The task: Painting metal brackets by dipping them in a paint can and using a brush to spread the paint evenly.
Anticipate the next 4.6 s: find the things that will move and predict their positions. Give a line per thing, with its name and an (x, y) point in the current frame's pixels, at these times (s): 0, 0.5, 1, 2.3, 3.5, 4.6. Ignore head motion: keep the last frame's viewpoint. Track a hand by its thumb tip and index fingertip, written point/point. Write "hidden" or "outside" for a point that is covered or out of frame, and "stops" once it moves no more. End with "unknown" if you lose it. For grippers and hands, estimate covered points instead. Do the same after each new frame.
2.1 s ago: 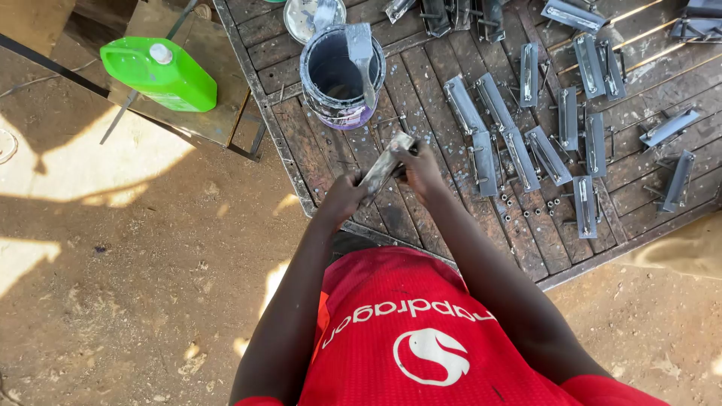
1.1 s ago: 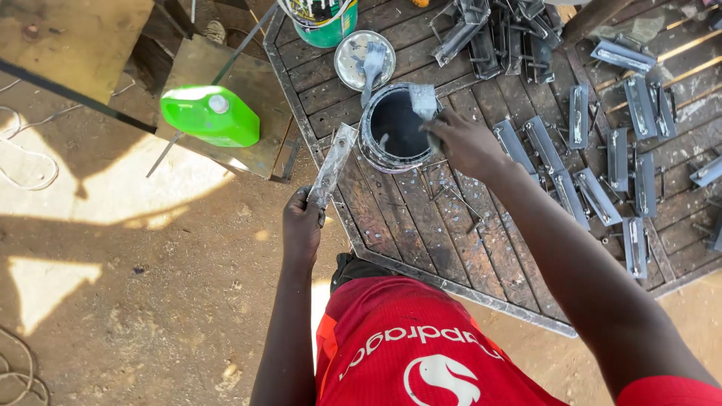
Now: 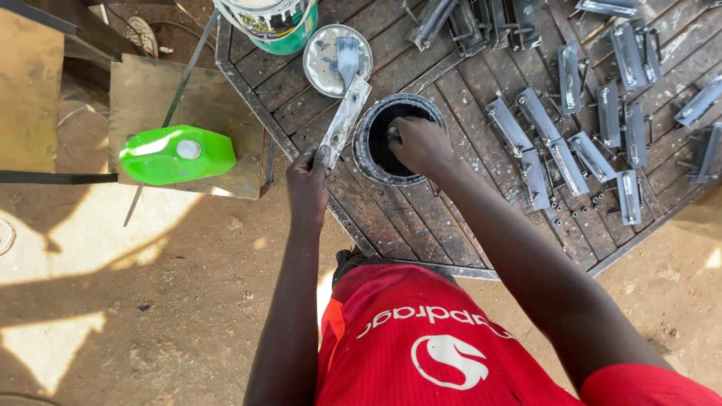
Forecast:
metal angle bracket: (344, 122) (347, 137) (366, 155) (379, 157) (384, 157) (400, 154)
wide paintbrush coated in grey paint: (394, 133) (443, 136) (462, 136) (446, 128) (482, 121) (468, 138)
left hand: (325, 150)/(330, 152) (326, 168)/(329, 171) (334, 177)/(341, 184) (345, 164)/(355, 175) (354, 173)/(355, 181) (368, 183)/(369, 191)
right hand: (395, 142)/(393, 129) (451, 127)/(451, 135) (489, 125)/(479, 133) (471, 117)/(465, 123) (512, 116)/(505, 119) (484, 154)/(478, 147)

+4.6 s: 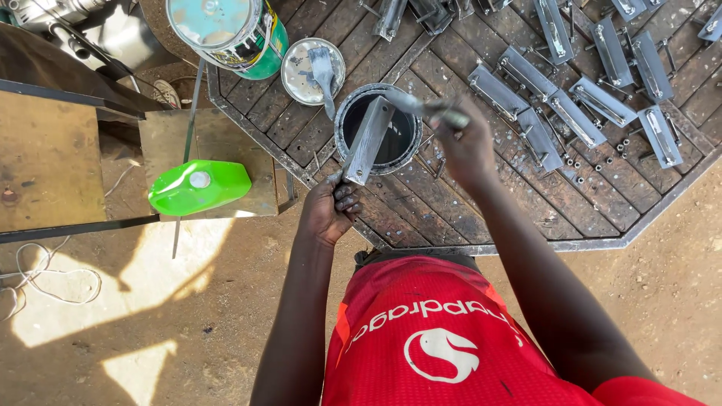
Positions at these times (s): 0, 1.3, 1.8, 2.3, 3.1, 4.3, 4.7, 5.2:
metal angle bracket: (368, 141) (384, 149) (380, 149) (386, 140) (383, 159) (362, 140) (373, 119) (361, 123)
wide paintbrush coated in grey paint: (422, 108) (465, 97) (473, 86) (418, 143) (441, 105) (413, 122) (390, 137) (413, 117)
left hand: (344, 175)/(345, 182) (350, 176)/(353, 178) (344, 181)/(346, 182) (350, 171)/(351, 178) (355, 183)/(363, 176) (366, 149)/(357, 146) (362, 131)/(340, 134) (346, 141)/(353, 149)
right hand: (437, 120)/(430, 115) (489, 88)/(481, 92) (498, 78)/(488, 80) (437, 129)/(437, 128) (463, 84)/(458, 95) (369, 146)/(374, 143) (371, 135)/(384, 132) (365, 153)/(365, 149)

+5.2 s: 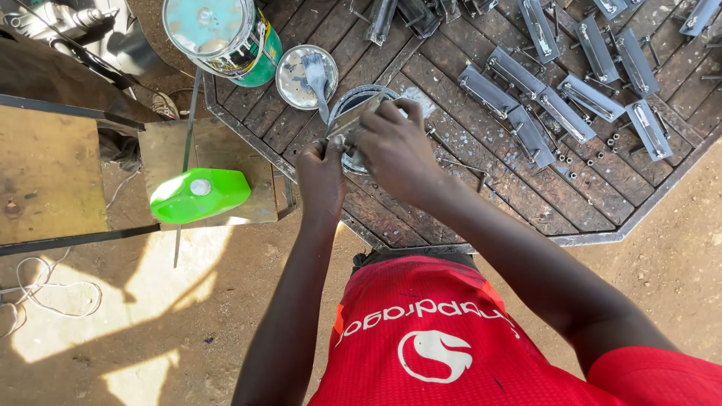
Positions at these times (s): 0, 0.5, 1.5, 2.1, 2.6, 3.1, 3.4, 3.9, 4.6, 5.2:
metal angle bracket: (354, 120) (355, 132) (365, 130) (373, 138) (373, 145) (373, 141) (364, 140) (377, 124) (372, 133) (361, 135)
wide paintbrush coated in grey paint: (404, 112) (434, 111) (452, 114) (445, 126) (463, 106) (463, 107) (434, 117) (386, 148) (425, 111) (448, 82)
left hand: (341, 139)/(348, 147) (322, 156)/(329, 158) (331, 152)/(338, 161) (340, 155)/(346, 166) (337, 165)/(345, 169) (339, 166)/(346, 171) (337, 159)/(345, 165) (351, 156)/(357, 161) (339, 164)/(345, 163) (325, 167)/(334, 167)
right hand: (359, 148)/(358, 145) (455, 78)/(451, 97) (467, 102)/(462, 95) (456, 100)/(454, 117) (466, 85)/(468, 100) (466, 95)/(466, 101) (442, 121)/(440, 114) (393, 157)/(385, 145) (423, 121)/(423, 109) (447, 82)/(448, 83)

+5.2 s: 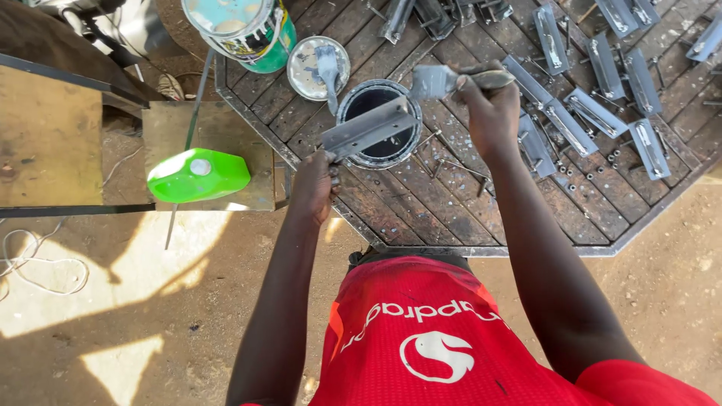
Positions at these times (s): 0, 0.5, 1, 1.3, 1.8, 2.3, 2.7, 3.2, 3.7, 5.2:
metal angle bracket: (368, 129) (364, 116) (365, 111) (371, 118) (357, 110) (344, 112) (317, 123) (335, 141) (362, 136) (371, 137)
wide paintbrush coated in grey paint: (459, 81) (473, 70) (488, 56) (388, 95) (496, 63) (429, 90) (375, 109) (416, 107) (390, 118) (407, 115)
left hand: (329, 157)/(339, 158) (314, 134)/(321, 148) (318, 138)/(324, 137) (334, 133)/(341, 131) (309, 144)/(325, 130) (302, 140)/(316, 136) (284, 158)/(292, 154) (306, 169)/(315, 169) (337, 159)/(346, 159) (338, 163)/(346, 164)
right hand: (458, 82)/(460, 82) (472, 73)/(470, 65) (491, 57)/(492, 45) (392, 99)/(386, 85) (503, 58)/(503, 60) (434, 85)/(430, 85) (372, 117)/(380, 121) (421, 104)/(418, 119) (401, 99)/(397, 111) (422, 98)/(420, 106)

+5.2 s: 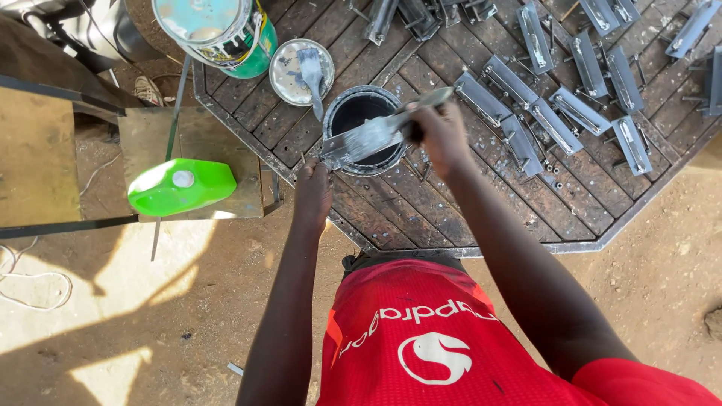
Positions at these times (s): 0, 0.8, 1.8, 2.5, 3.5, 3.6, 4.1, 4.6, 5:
metal angle bracket: (359, 144) (364, 148) (383, 159) (351, 135) (341, 104) (347, 109) (341, 95) (379, 130) (373, 166)
wide paintbrush coated in grey paint: (395, 122) (377, 130) (403, 114) (487, 93) (410, 119) (430, 58) (429, 107) (484, 87) (530, 71)
left hand: (327, 172)/(334, 172) (332, 162)/(337, 164) (332, 175)/(328, 185) (312, 170)/(317, 170) (350, 170)/(345, 173) (356, 166)/(349, 180) (353, 157)/(349, 170) (346, 176)/(350, 169) (319, 190)/(323, 182)
right hand: (410, 104)/(408, 113) (391, 131)/(383, 118) (422, 92)/(413, 103) (507, 85)/(494, 87) (426, 125)/(417, 113) (445, 73)/(439, 56) (453, 115)/(442, 102) unknown

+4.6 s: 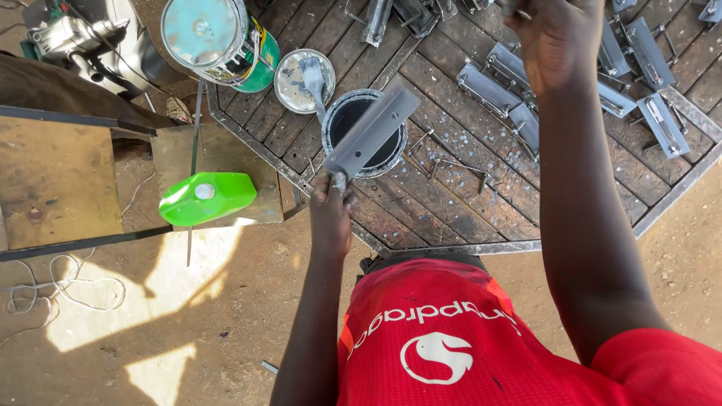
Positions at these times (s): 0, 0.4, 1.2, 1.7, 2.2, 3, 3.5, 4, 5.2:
metal angle bracket: (371, 132) (360, 169) (354, 172) (359, 168) (324, 171) (345, 178) (401, 201) (415, 199) (425, 146)
wide paintbrush coated in grey paint: (469, 81) (517, 59) (454, 112) (419, 140) (403, 124) (392, 116) stops
thin metal U-bolt: (419, 148) (419, 148) (419, 148) (419, 148) (419, 148) (419, 148) (419, 148) (419, 148) (487, 125)
left hand: (341, 180)/(345, 173) (310, 195)/(313, 187) (314, 193)/(319, 186) (314, 186)/(315, 178) (286, 198)/(295, 198) (332, 223)/(333, 229) (409, 246)/(412, 252) (436, 239)/(440, 243) (450, 199)/(450, 203)

